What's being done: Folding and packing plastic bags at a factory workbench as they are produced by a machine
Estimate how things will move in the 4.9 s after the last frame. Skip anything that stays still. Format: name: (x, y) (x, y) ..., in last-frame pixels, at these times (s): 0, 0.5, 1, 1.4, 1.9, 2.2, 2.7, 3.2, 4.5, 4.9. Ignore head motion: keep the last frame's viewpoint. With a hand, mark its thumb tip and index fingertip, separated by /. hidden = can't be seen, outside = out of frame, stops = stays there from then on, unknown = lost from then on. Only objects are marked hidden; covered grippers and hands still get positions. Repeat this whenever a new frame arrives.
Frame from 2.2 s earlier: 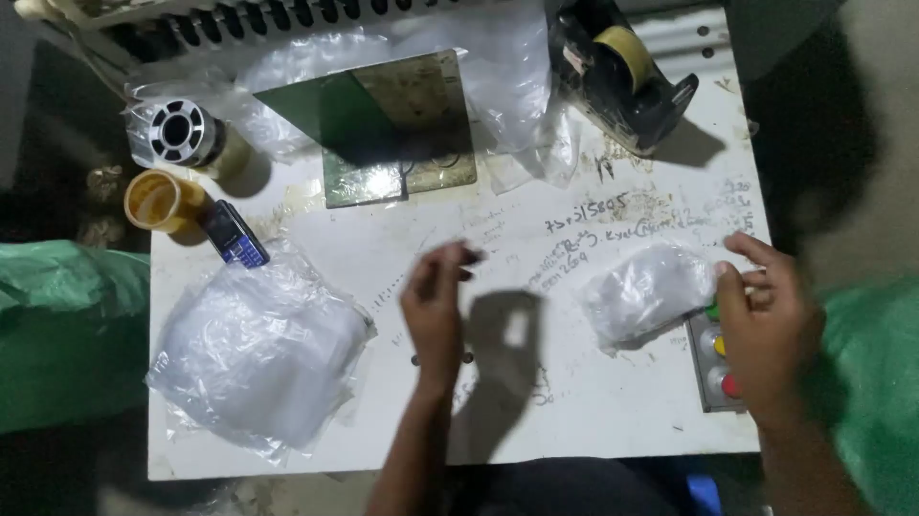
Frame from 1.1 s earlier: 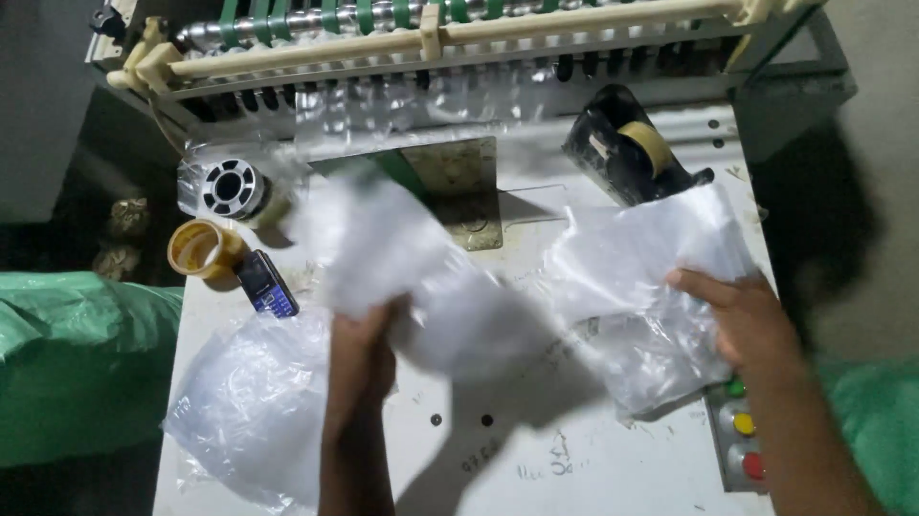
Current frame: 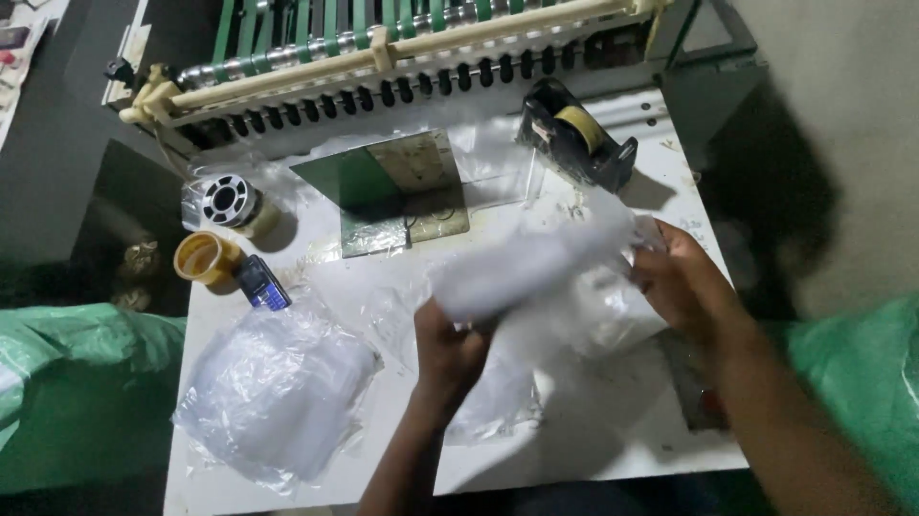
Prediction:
stack of clear plastic bags: (534, 265) outside (537, 457) (542, 492) (538, 366) (459, 413) (523, 348) (503, 362) (568, 371) (605, 346)
clear plastic wrapper bag: hidden hidden hidden hidden hidden hidden (280, 397) (285, 417) (533, 375) (592, 363)
left hand: (504, 299)/(496, 297) outside/(563, 487) (513, 464)/(531, 502) outside/(495, 421) (527, 432)/(469, 382) (488, 414)/(483, 370) (314, 418)/(306, 420) (355, 419)/(354, 429) (635, 415)/(614, 408) (598, 401)/(592, 360)
right hand: (623, 265)/(623, 242) (556, 502)/(531, 449) (596, 449)/(600, 391) (588, 501)/(565, 501) (575, 403)/(596, 383) (544, 424)/(526, 382) (567, 340)/(586, 332) (550, 371)/(560, 344) (607, 459)/(596, 438) (613, 388)/(627, 360)

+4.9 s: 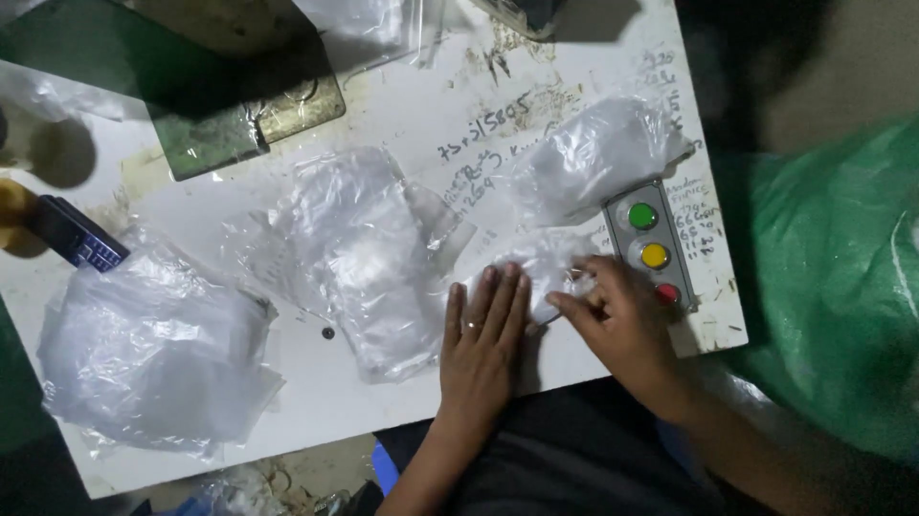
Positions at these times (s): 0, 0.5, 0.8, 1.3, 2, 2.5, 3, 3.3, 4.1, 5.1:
stack of clear plastic bags: (534, 280) (521, 291) (541, 343) (529, 343) (526, 342) (478, 310) (470, 299) (488, 271) hidden hidden
stack of clear plastic bags: (366, 262) (366, 262) (366, 262) (366, 262) (366, 262) (366, 262) (366, 262) (366, 262) (367, 260) (491, 415)
clear plastic wrapper bag: (528, 277) (520, 280) (541, 337) (528, 339) (526, 339) (478, 310) (470, 299) (488, 271) hidden hidden
loose crumpled clear plastic bag: (261, 255) (261, 255) (261, 255) (261, 255) (261, 255) (261, 255) (261, 255) (261, 255) (261, 255) (596, 212)
strip of clear tape: hidden hidden hidden hidden hidden hidden (582, 6) (539, 289) hidden hidden
left hand: (535, 323)/(527, 277) (496, 266)/(498, 228) (527, 323)/(519, 303) (510, 310)/(504, 293) (499, 307)/(488, 301) (480, 347)/(468, 352) (503, 332)/(494, 349) (519, 305)/(521, 313) (357, 261)/(363, 261) (427, 409)/(412, 423)
right hand: (554, 302)/(571, 265) (525, 339)/(526, 288) (550, 344)/(564, 243) (545, 340)/(537, 265) (541, 314)/(533, 296) (596, 19)/outside outside/(619, 18) (552, 284)/(565, 312) (795, 280)/(781, 267) (577, 260)/(602, 220)

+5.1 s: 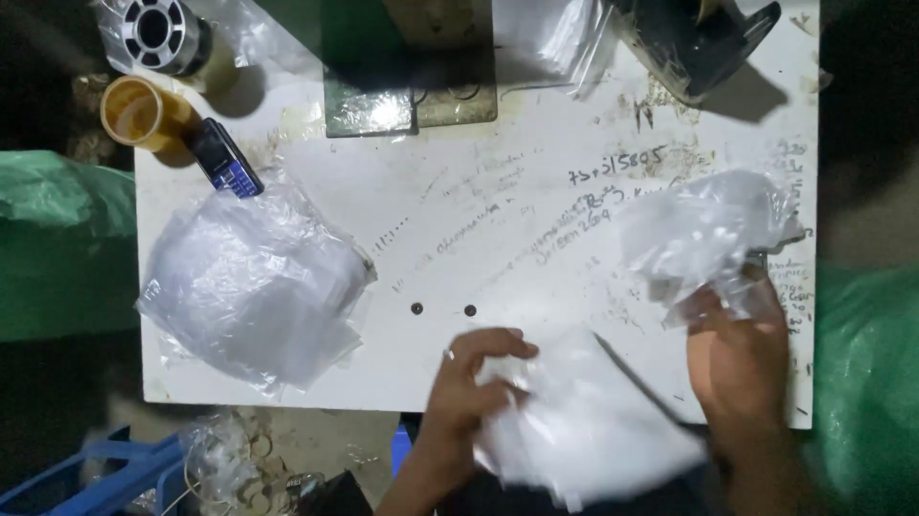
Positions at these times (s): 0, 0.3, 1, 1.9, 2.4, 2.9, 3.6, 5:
stack of clear plastic bags: (582, 423) (574, 439) (577, 433) (575, 362) (607, 334) (604, 351) (559, 358) (546, 295)
clear plastic wrapper bag: hidden hidden hidden hidden (288, 332) (376, 329) (502, 352) (544, 293)
left hand: (529, 400)/(517, 409) (521, 469)/(498, 470) (525, 447)/(487, 380) (503, 372)/(509, 363) (310, 355)/(311, 357) (394, 331)/(362, 351) (472, 332)/(487, 355) (554, 329)/(548, 285)
right hand: (680, 304)/(710, 275) (645, 373)/(594, 357) (583, 417)/(558, 419) (561, 381)/(552, 339) (580, 345)/(594, 303) (580, 359)/(596, 322) (551, 375)/(549, 348) (568, 314)/(582, 292)

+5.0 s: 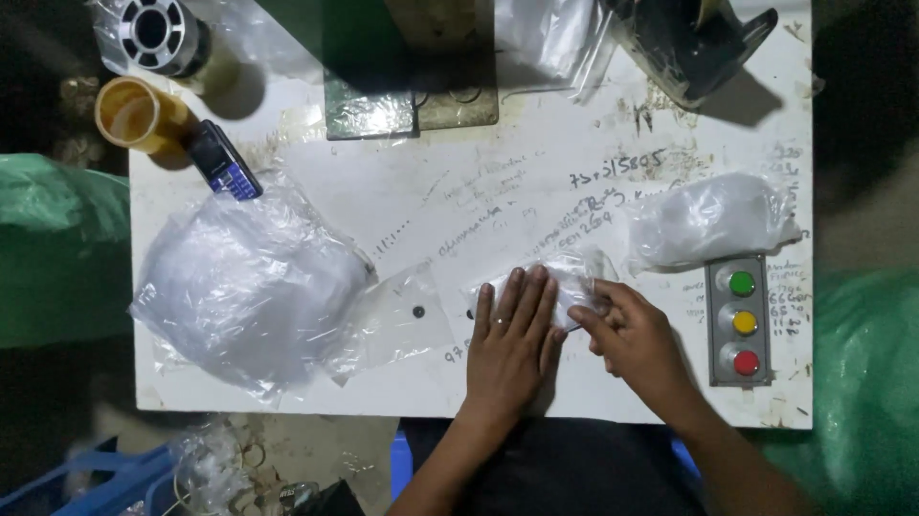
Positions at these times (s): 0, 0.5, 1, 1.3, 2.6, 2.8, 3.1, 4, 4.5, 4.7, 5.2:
wrapped bundle of plastic bags: (711, 219) (711, 219) (711, 219) (711, 219) (711, 219) (711, 219) (711, 219) (597, 205) (567, 301) (580, 358) (568, 338)
stack of clear plastic bags: (553, 294) (548, 302) (578, 383) (584, 380) (569, 309) (654, 367) hidden hidden hidden hidden hidden
clear plastic wrapper bag: (553, 291) (548, 295) (578, 380) (584, 377) (569, 309) (654, 367) hidden hidden hidden hidden hidden
strip of clear tape: hidden hidden hidden hidden (612, 330) (648, 330) hidden hidden hidden hidden hidden
left hand: (564, 327)/(558, 283) (534, 303)/(531, 287) (562, 344)/(550, 333) (557, 338)/(550, 337) (607, 352)/(602, 345) (651, 339)/(635, 337) (705, 321)/(695, 317) (601, 240)/(590, 190) (561, 295)/(563, 268) (576, 333)/(572, 318) (543, 303)/(550, 302)
right hand: (578, 313)/(590, 291) (554, 396)/(543, 348) (588, 358)/(581, 334) (583, 348)/(589, 331) (620, 335)/(618, 359) (653, 347)/(648, 325) outside (616, 222)/(634, 201) (568, 378)/(571, 334) (586, 381)/(607, 305) (578, 371)/(576, 338)

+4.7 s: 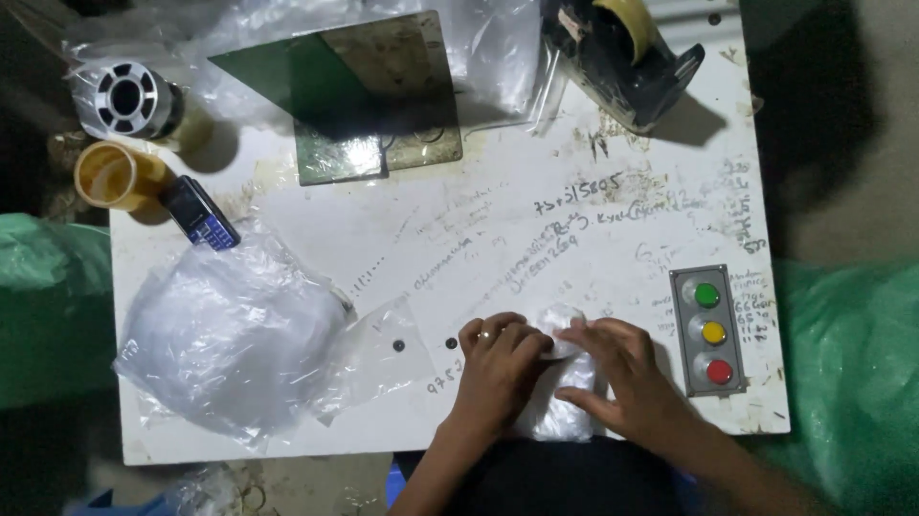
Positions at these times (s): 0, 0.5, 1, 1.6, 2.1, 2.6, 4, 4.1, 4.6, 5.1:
wrapped bundle of plastic bags: (560, 376) (544, 357) (580, 395) (520, 321) (538, 320) (619, 358) hidden hidden hidden hidden
stack of clear plastic bags: (495, 57) (495, 57) (495, 57) (495, 57) (495, 57) (495, 57) (601, 173) (627, 219) (686, 339) (572, 485)
stack of clear plastic bags: (266, 36) (266, 36) (266, 36) (266, 36) (266, 36) (266, 36) (76, 87) (215, 154) (497, 297) (491, 273)
strip of clear tape: hidden hidden hidden hidden (684, 117) (625, 337) hidden hidden hidden hidden
left hand: (548, 354)/(542, 340) (512, 328)/(518, 327) (543, 355)/(541, 358) (529, 361)/(518, 375) (572, 370)/(565, 379) (603, 359)/(597, 351) (152, 115)/(114, 130) (238, 186)/(185, 180) (453, 283)/(408, 241) (539, 463)/(494, 499)
right hand: (565, 400)/(574, 324) (552, 392)/(547, 360) (585, 370)/(578, 346) (678, 100)/(694, 85) (703, 123)/(710, 132) (619, 348)/(618, 331) (642, 251)/(647, 202) (670, 261)/(679, 229) (681, 341)/(706, 289) (605, 460)/(592, 401)

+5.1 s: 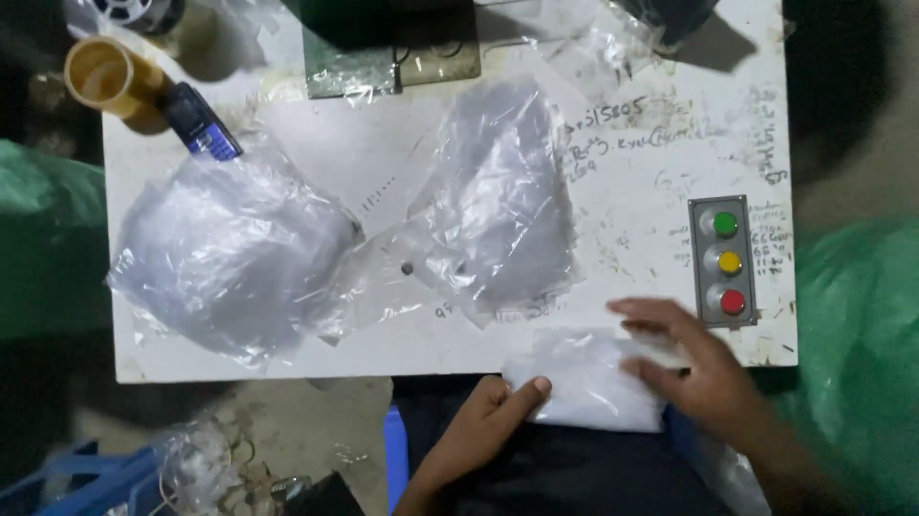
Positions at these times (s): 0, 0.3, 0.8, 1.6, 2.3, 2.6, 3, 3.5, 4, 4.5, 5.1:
clear plastic wrapper bag: (381, 280) (381, 280) (381, 280) (379, 296) (487, 368) (466, 357) (515, 326) (638, 295) (618, 286) (631, 315) (659, 276)
stack of clear plastic bags: (592, 380) (607, 341) (607, 340) (589, 363) (530, 401) (511, 431) (555, 401) (654, 288) (622, 271) (631, 291) (655, 240)
left hand: (547, 385)/(499, 416) (529, 372)/(496, 323) (441, 337)/(414, 313) (397, 338)/(394, 334) (449, 359)/(464, 374) (494, 381)/(493, 392) (541, 370)/(536, 369) (619, 331)/(635, 294) (595, 265)/(603, 237) (599, 285)/(607, 278) (652, 234)/(636, 224)
right hand: (616, 378)/(604, 326) (611, 358)/(612, 342) (601, 342)/(600, 313) (593, 351)/(612, 303) (540, 393)/(535, 364) (544, 426)/(508, 387) (580, 390)/(566, 337) (675, 302)/(673, 282) (613, 345)/(625, 308) (645, 299)/(640, 278) (648, 307)/(683, 259)

